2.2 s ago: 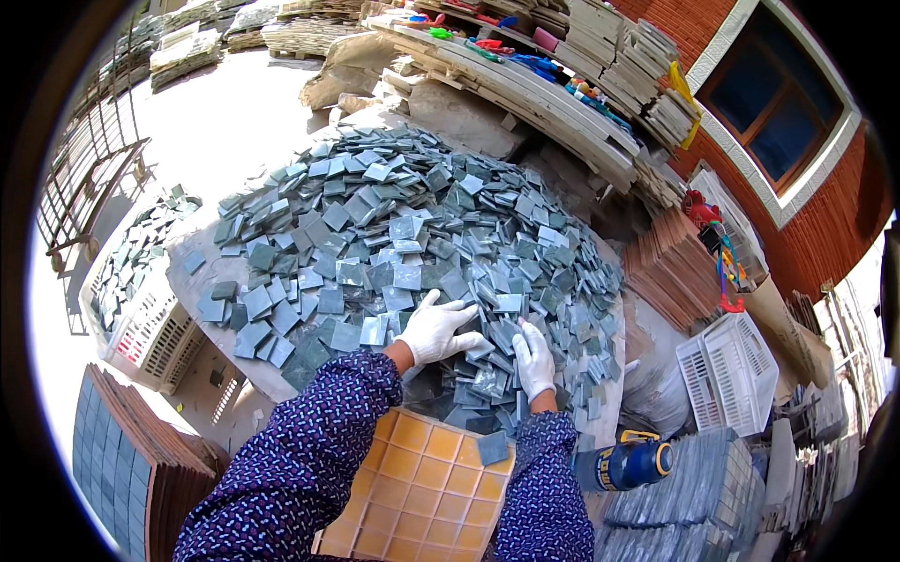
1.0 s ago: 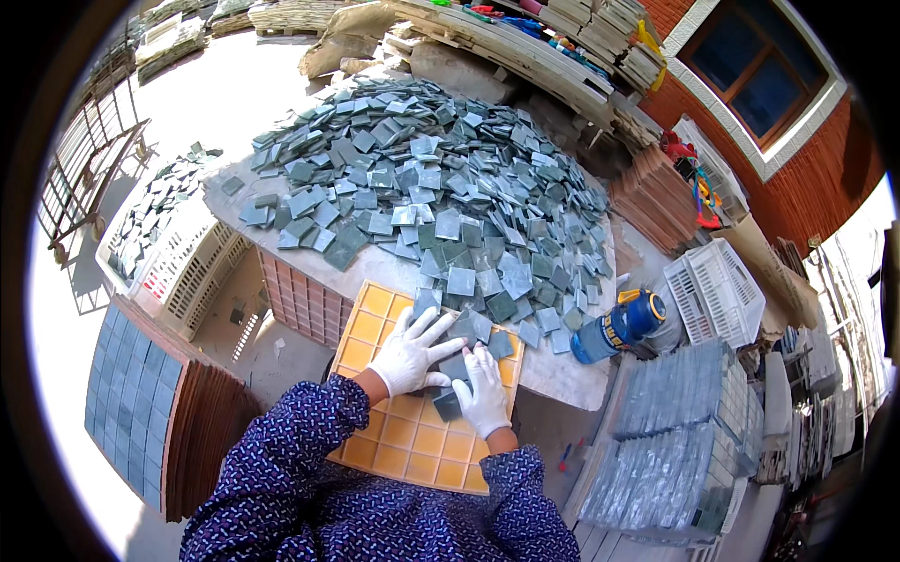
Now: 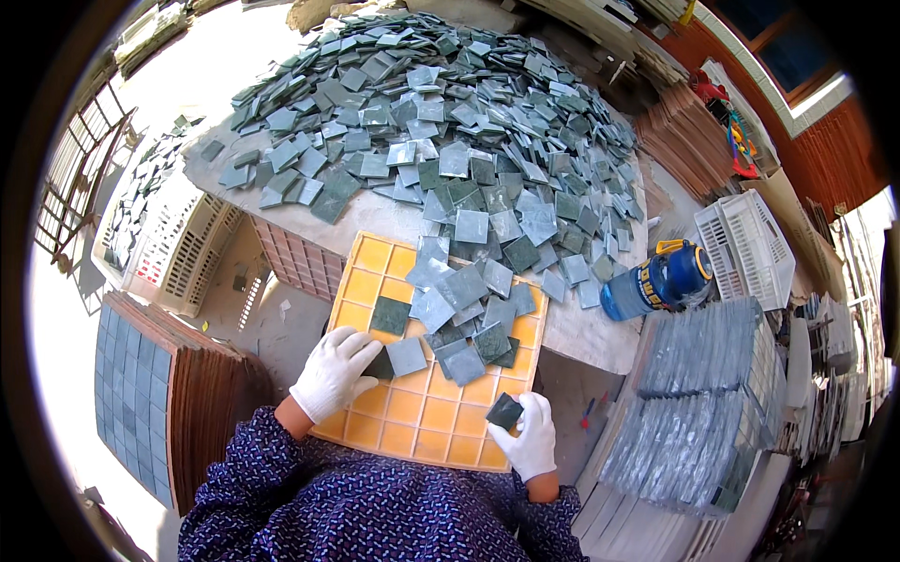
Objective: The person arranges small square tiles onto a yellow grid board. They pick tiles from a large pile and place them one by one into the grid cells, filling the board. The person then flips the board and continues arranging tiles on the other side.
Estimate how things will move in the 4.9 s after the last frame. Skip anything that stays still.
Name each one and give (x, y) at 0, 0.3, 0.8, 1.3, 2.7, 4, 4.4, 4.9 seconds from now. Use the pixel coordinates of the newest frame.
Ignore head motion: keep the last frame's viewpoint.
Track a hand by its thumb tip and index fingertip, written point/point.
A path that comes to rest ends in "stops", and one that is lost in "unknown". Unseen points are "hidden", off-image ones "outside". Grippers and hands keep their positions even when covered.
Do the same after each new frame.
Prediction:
dark green square tile: (505, 412) (512, 383) (512, 409) (528, 407) (504, 457) (493, 456) stops
dark green square tile: hidden hidden hidden (484, 235) (327, 423) hidden hidden hidden
gray-green square tile: (406, 355) (406, 355) (406, 355) (406, 355) (406, 355) (359, 421) (353, 428) (353, 418)
dark green square tile: hidden hidden hidden hidden hidden (477, 412) (480, 424) (430, 395)
left hand: (370, 386)/(380, 346) (439, 352)/(448, 302) (481, 267)/(486, 253) (480, 244)/(488, 216) (325, 442)/(325, 405) (361, 407)/(362, 402) (355, 417)/(356, 411) (350, 418)/(347, 382)
right hand: (492, 425)/(516, 397) (494, 393)/(523, 363) (487, 421)/(517, 397) (497, 419)/(530, 394) (498, 473)/(512, 442) (495, 401)/(491, 390) (498, 412)/(491, 403) (485, 393)/(508, 360)

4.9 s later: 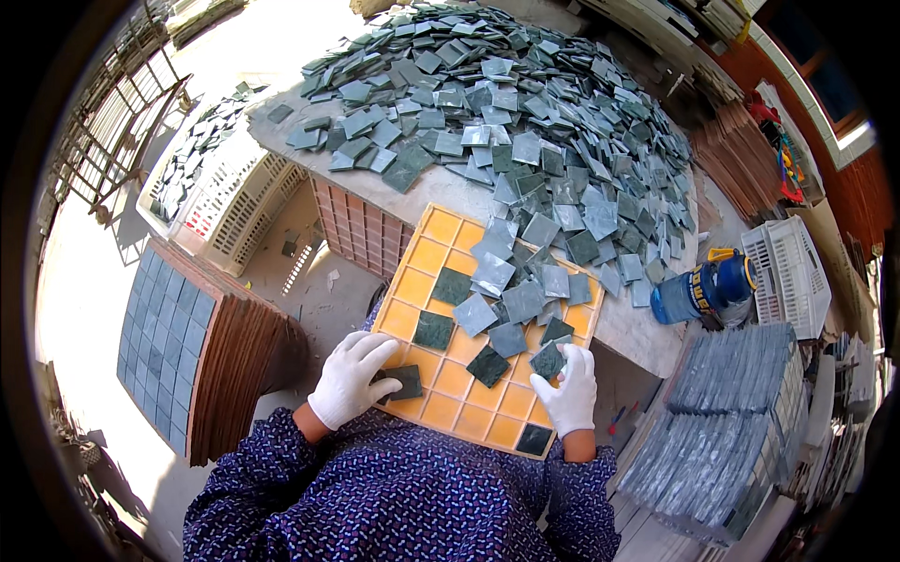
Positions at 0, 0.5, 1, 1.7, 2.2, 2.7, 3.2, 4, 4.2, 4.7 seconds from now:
gray-green square tile: (402, 382) (408, 399) hidden hidden hidden hidden (409, 399) stops
green square tile: (548, 361) (504, 430) stops
dark green square tile: (433, 330) (433, 330) (433, 330) (437, 408) stops
gray-green square tile: (508, 339) (508, 339) (508, 339) (485, 422) (469, 420) stops
blue-gray square tile: (475, 313) (475, 313) (475, 313) (475, 313) (475, 313) (477, 318) (423, 360) (385, 347) (390, 337) (385, 353)
gray-green square tile: (523, 301) (523, 301) (523, 301) (523, 301) (523, 301) (517, 309) (544, 386) (558, 404) (561, 413) (551, 410)
left hand: (396, 384)/(400, 347) (395, 414)/(410, 383) (407, 407)/(424, 371) (428, 428)/(441, 390) (429, 428)/(439, 397) (480, 340)/(477, 295) (411, 377)/(427, 336) (369, 344)/(380, 328) (388, 353)/(392, 318) (375, 372)/(385, 337)
right hand: (533, 377)/(559, 346) (502, 449)/(512, 418) (507, 365)/(528, 342) (479, 444)/(494, 409) (459, 435)/(467, 410) (498, 325)/(540, 298) (550, 406)/(554, 375) (551, 422)/(571, 389) (556, 431)/(569, 399) (541, 431)/(551, 401)

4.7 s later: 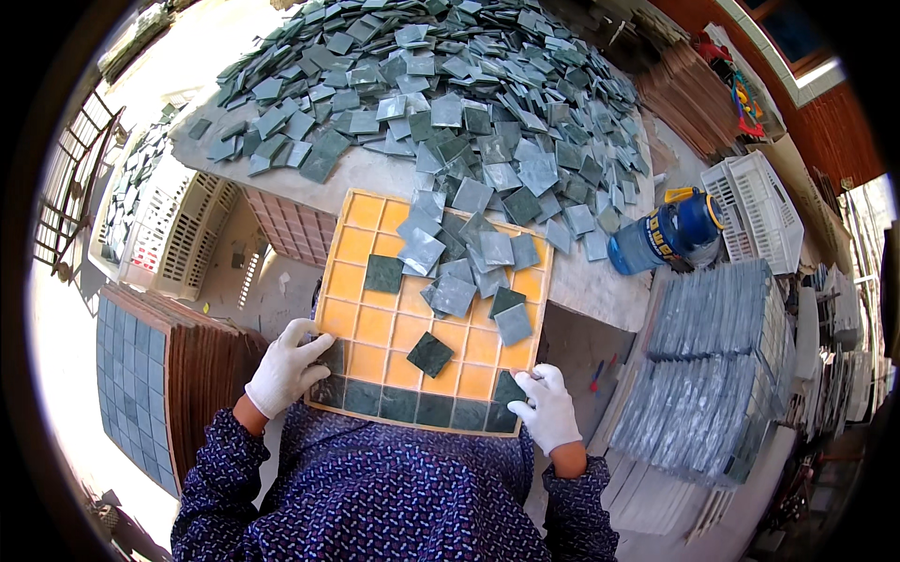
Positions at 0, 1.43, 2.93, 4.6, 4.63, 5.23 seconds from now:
mottled green square tile: hidden hidden hidden (446, 298) (444, 297) (442, 327)
left hand: (326, 376)/(328, 339) (145, 216)/(139, 199) (432, 329)/(423, 291) (421, 376)/(435, 338) (419, 374)/(430, 335) (436, 340)/(430, 322)
right hand: (510, 407)/(514, 376) (530, 361)/(531, 345) (499, 346)/(516, 310) (434, 316)/(464, 282) (436, 314)/(465, 282) (449, 341)/(455, 318)

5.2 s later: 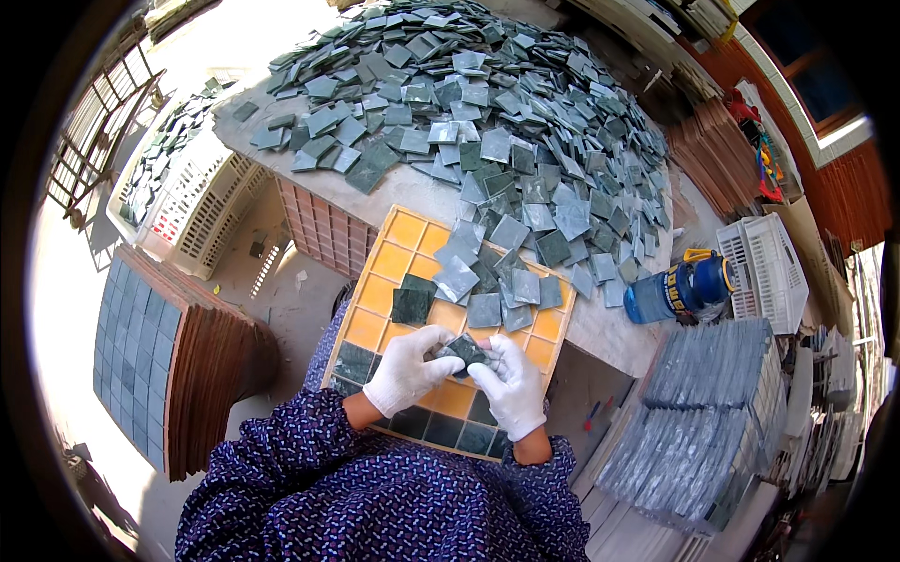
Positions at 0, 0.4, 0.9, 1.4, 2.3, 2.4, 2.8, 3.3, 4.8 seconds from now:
dark green square tile: (418, 288) (418, 288) (418, 288) (418, 288) (418, 288) (418, 288) (422, 302) (406, 337) (370, 331)
dark gray-green square tile: (409, 306) (409, 306) (409, 306) (418, 301) (410, 330) (406, 279) (390, 254) stops
mottled green square tile: (465, 351) (370, 270) hidden hidden hidden hidden hidden hidden hidden
green square tile: hidden hidden hidden (485, 336) (453, 398) stops
left hand: (459, 363)/(455, 345) (345, 262)/(357, 269) (394, 287)/(396, 249) (410, 318)/(414, 288) (392, 314)/(413, 313) (390, 284)/(404, 269) (411, 322)/(424, 283) (395, 356)/(413, 317) (362, 348)/(371, 313)
right hand: (470, 365)/(478, 345) (500, 382)/(515, 347) (466, 302)/(480, 275) (505, 329)/(497, 321) (456, 408)/(461, 382) (455, 393)/(465, 362) (461, 317)/(471, 302) (434, 387)/(438, 367) (458, 347)/(468, 329)

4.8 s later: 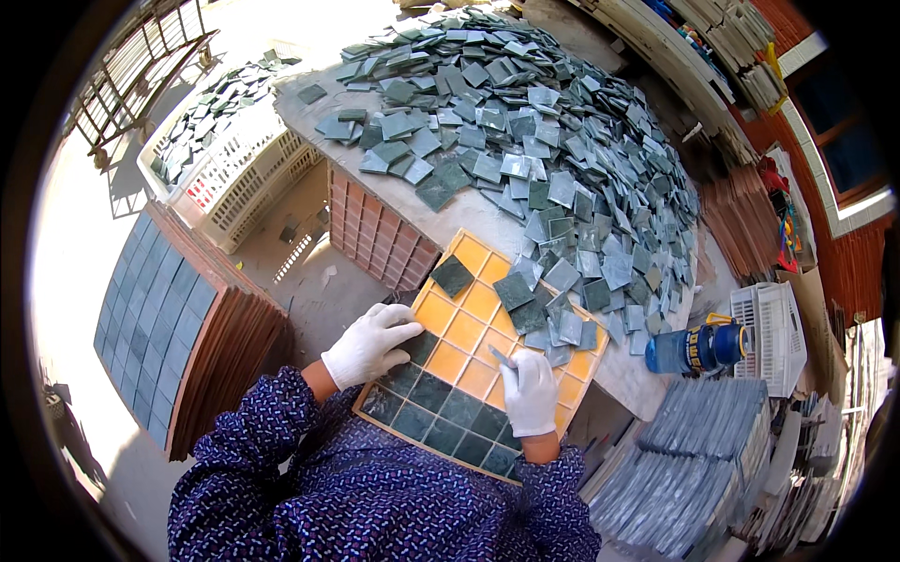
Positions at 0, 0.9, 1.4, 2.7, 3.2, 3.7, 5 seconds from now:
mottled gray square tile: hidden hidden hidden hidden hidden (547, 354) (489, 344)
left hand: (404, 360)/(420, 328) (406, 359)/(422, 332) (499, 309)/(503, 275) (456, 388)/(475, 364) (491, 391)/(509, 369) (536, 347)/(553, 321) (483, 365)/(493, 325)
right hand: (496, 372)/(509, 357) (440, 376)/(454, 350) (508, 334)/(537, 318) (498, 403)/(512, 379) (550, 348)/(573, 320) (571, 390)/(571, 381) (555, 395)/(546, 386)

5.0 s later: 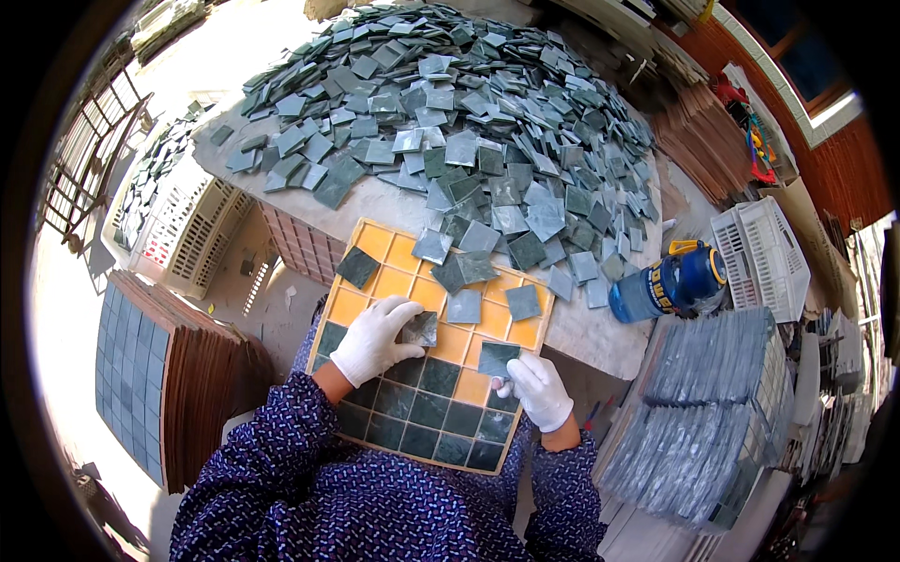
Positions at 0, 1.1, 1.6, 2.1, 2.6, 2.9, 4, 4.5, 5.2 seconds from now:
blue-green square tile: (498, 358) (539, 361) (432, 341) (427, 366) (170, 181) hidden hidden hidden hidden
mottled gray square tile: (418, 329) (478, 387) (470, 388) (468, 390) hidden hidden hidden hidden hidden
blue-gray square tile: (523, 302) (523, 302) (523, 302) (523, 302) (524, 301) (543, 305) hidden hidden hidden
light blue-gray square tile: (464, 306) (464, 306) (464, 306) (464, 306) (464, 306) (464, 306) (492, 333) (513, 359) (518, 371)
left hand: (420, 351)/(419, 308) (469, 406)/(484, 368) (434, 345)/(438, 342) (427, 372)/(432, 362) (179, 195)/(176, 183) (292, 216)/(300, 202) (482, 353)/(500, 316) (465, 337)/(471, 306) (403, 364)/(407, 343)
right hand: (502, 370)/(494, 361) (557, 354)/(552, 344) (474, 380)/(488, 349) (477, 385)/(481, 367) (520, 315)/(545, 296) (544, 312)/(552, 301) (506, 388)/(516, 369) (515, 371)/(526, 342) (508, 399)/(513, 381)

